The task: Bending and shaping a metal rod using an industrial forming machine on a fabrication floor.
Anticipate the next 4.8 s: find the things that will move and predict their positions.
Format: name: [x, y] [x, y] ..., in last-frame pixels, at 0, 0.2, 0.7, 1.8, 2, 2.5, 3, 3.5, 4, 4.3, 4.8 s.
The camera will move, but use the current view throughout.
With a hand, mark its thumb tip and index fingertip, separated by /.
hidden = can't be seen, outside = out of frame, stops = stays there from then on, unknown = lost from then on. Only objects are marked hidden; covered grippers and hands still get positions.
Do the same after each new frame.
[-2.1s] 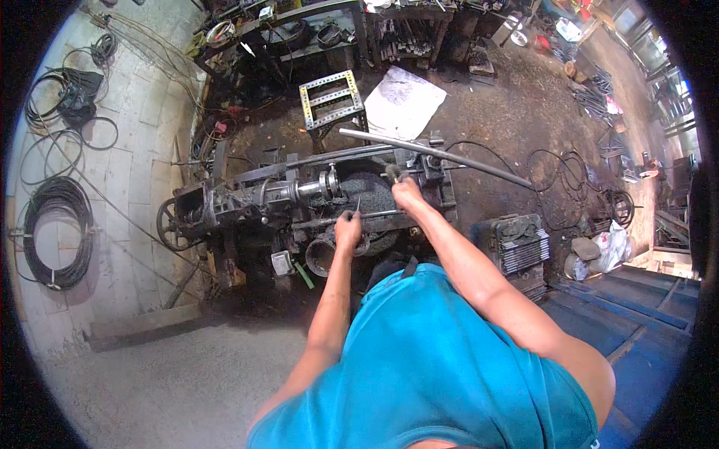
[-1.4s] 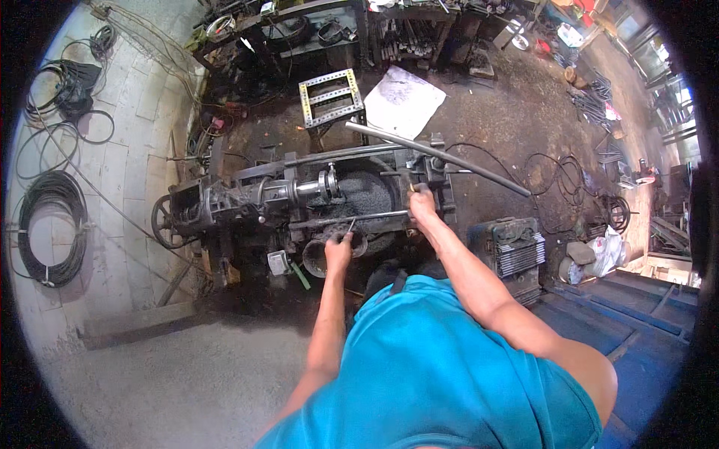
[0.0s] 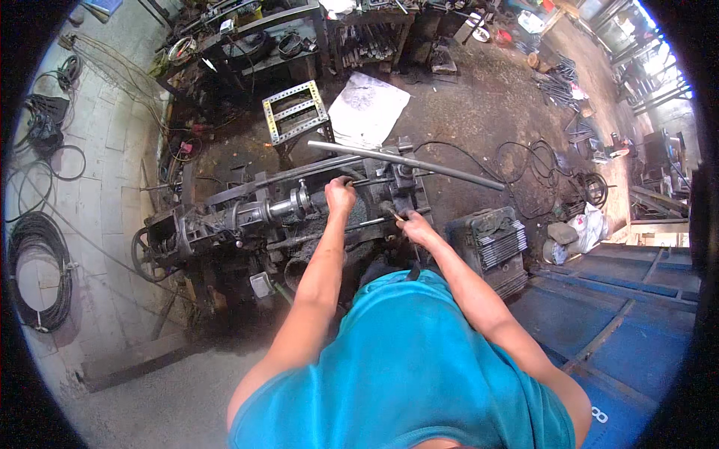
small red-handled brush: [395, 216] [396, 213] [393, 212] [398, 211] [396, 232] [403, 230] [392, 232] stops
short metal rod: [356, 183] [357, 183] [361, 183] [342, 187] [325, 227] [332, 256] hidden hidden hidden hidden hidden
long thin metal tool: hidden hidden hidden hidden hidden hidden [402, 224] [400, 228] [423, 247] [367, 262] [181, 255]
left hand: [350, 183]/[350, 177] [350, 185]/[351, 178] [355, 187]/[356, 181] [336, 195]/[335, 187] [323, 236]/[320, 234] [332, 263]/[326, 261] [342, 307]/[341, 304] [338, 285]/[339, 282] [315, 250]/[319, 247] [224, 256]/[227, 250] [145, 272]/[145, 270]
right hand: [396, 223]/[398, 219] [397, 221]/[398, 218] [394, 221]/[396, 215] [401, 220]/[400, 215] [400, 238]/[403, 243] [399, 238]/[402, 236] [388, 242]/[393, 237] [405, 243]/[409, 235] [438, 272]/[441, 275] [383, 311]/[385, 319] [177, 272]/[173, 260]

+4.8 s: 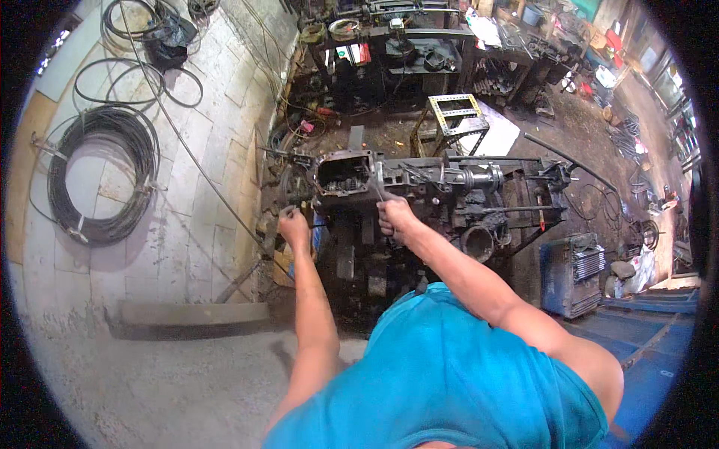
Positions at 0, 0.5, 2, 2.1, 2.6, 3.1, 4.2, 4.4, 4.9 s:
long thin metal tool: [379, 193] [369, 188] [344, 204] [342, 205] [344, 205] [344, 203] [461, 203] [510, 202] [566, 236]
spoked metal flywheel: [273, 196] [291, 183] [293, 183] [291, 185] [293, 187] [293, 191] [292, 198] stops
left hand: [294, 210]/[289, 209] [292, 193]/[289, 196] [296, 194]/[287, 192] [296, 200]/[285, 198] [296, 204]/[283, 200] [296, 207]/[283, 202] [383, 268]/[378, 270] [423, 272]/[424, 275] [439, 254]/[439, 256]
right hand: [377, 206]/[372, 194] [374, 204]/[373, 205] [352, 216]/[350, 216] [348, 219]/[347, 218] [347, 219]/[347, 220] [352, 216]/[348, 213] [463, 227]/[454, 214] [523, 236]/[519, 227] [565, 259]/[564, 258]

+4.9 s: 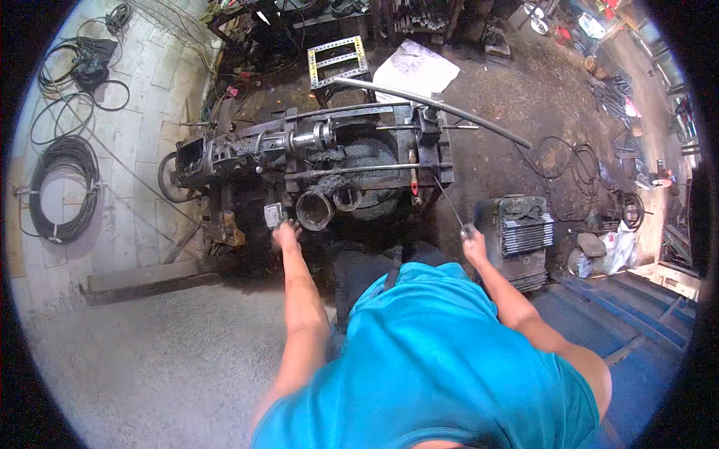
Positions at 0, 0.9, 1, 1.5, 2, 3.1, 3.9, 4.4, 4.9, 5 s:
long steel pipe lever: [436, 104] [436, 104] [436, 103] [425, 104] [382, 110] [368, 113] stops
long thin metal tool: [451, 204] [432, 197] stops
left hand: [286, 218]/[290, 219] [288, 215]/[290, 216] [287, 214]/[289, 216] [296, 224]/[293, 223] [332, 217]/[330, 215] [330, 201]/[331, 201] [332, 206]/[334, 204] [333, 205]/[337, 204] [343, 208]/[345, 207] [347, 209]/[348, 210]
right hand: [462, 232]/[463, 230] [531, 162]/[533, 157] [531, 140]/[531, 135] [497, 131]/[496, 134] [450, 130]/[450, 129] [438, 132]/[442, 132] stops

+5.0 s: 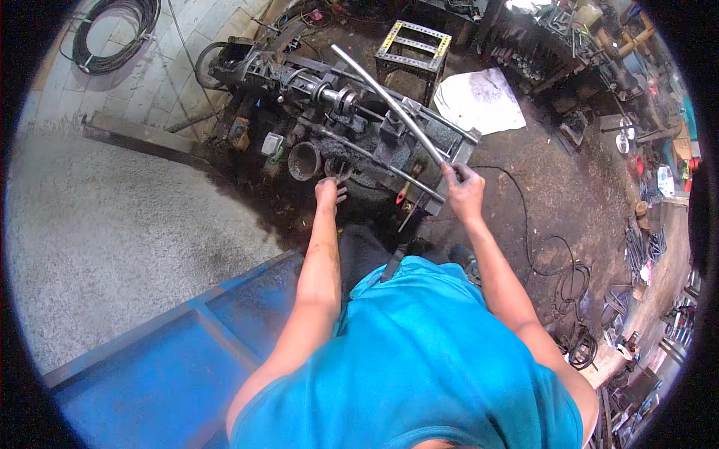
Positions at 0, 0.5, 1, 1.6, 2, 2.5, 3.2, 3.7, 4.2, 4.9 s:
long steel pipe lever: [395, 108] [400, 110] [409, 116] [397, 113] [395, 112] stops
left hand: [333, 177]/[335, 177] [350, 175]/[353, 175] [367, 163]/[378, 166] [368, 157]/[375, 162] [371, 158]/[382, 160] [378, 154]/[383, 164] [380, 155]/[373, 169] stops
right hand: [446, 166]/[448, 170] [450, 178]/[450, 166] [460, 185]/[460, 174] [440, 174]/[442, 162] [443, 176]/[445, 162] stops

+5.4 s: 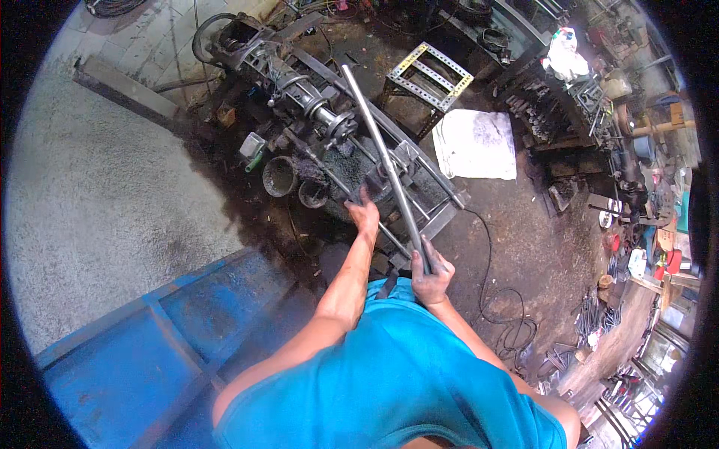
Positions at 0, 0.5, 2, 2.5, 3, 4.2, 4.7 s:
left hand: [362, 186]/[351, 198] [364, 183]/[348, 197] [346, 189]/[343, 200] [353, 206]/[336, 203] [372, 237]/[358, 233] [335, 200]/[355, 203] [330, 192]/[349, 200]
right hand: [417, 253]/[424, 237] [418, 250]/[425, 233] [423, 254]/[421, 247] [422, 260]/[420, 250] [420, 260]/[421, 250] [419, 255]/[430, 240] [432, 253]/[420, 263]

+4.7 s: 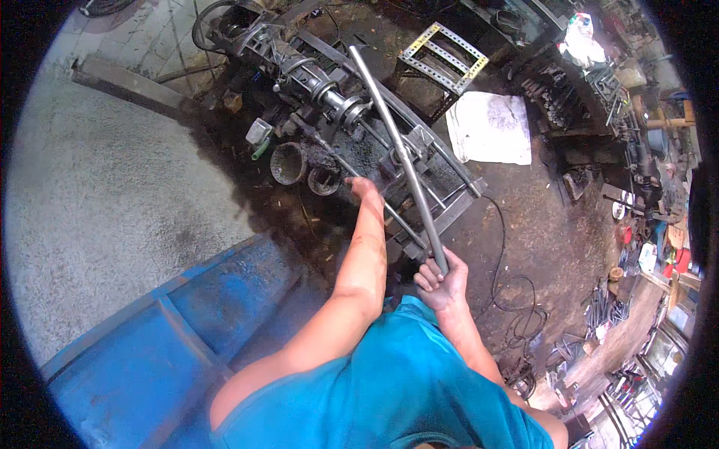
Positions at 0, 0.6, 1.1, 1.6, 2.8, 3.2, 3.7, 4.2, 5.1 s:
long steel pipe lever: [402, 155] [397, 156] [394, 157] [394, 156] [408, 151] [428, 161] [423, 165] [409, 156] [405, 155]
left hand: [341, 178]/[360, 186] [347, 186]/[369, 176] [346, 186]/[365, 175] [348, 186]/[365, 175] [363, 173]/[381, 171] [373, 182]/[390, 185] [382, 175]/[366, 179] [391, 186]/[358, 160] [396, 176]/[370, 157]
right hand: [448, 246]/[435, 256] [439, 247]/[436, 257] [437, 250]/[437, 260] [435, 252]/[438, 262] [449, 245]/[439, 256] [460, 262]/[454, 264] [447, 255]/[451, 232] [433, 240]/[438, 217] [446, 220]/[445, 205]

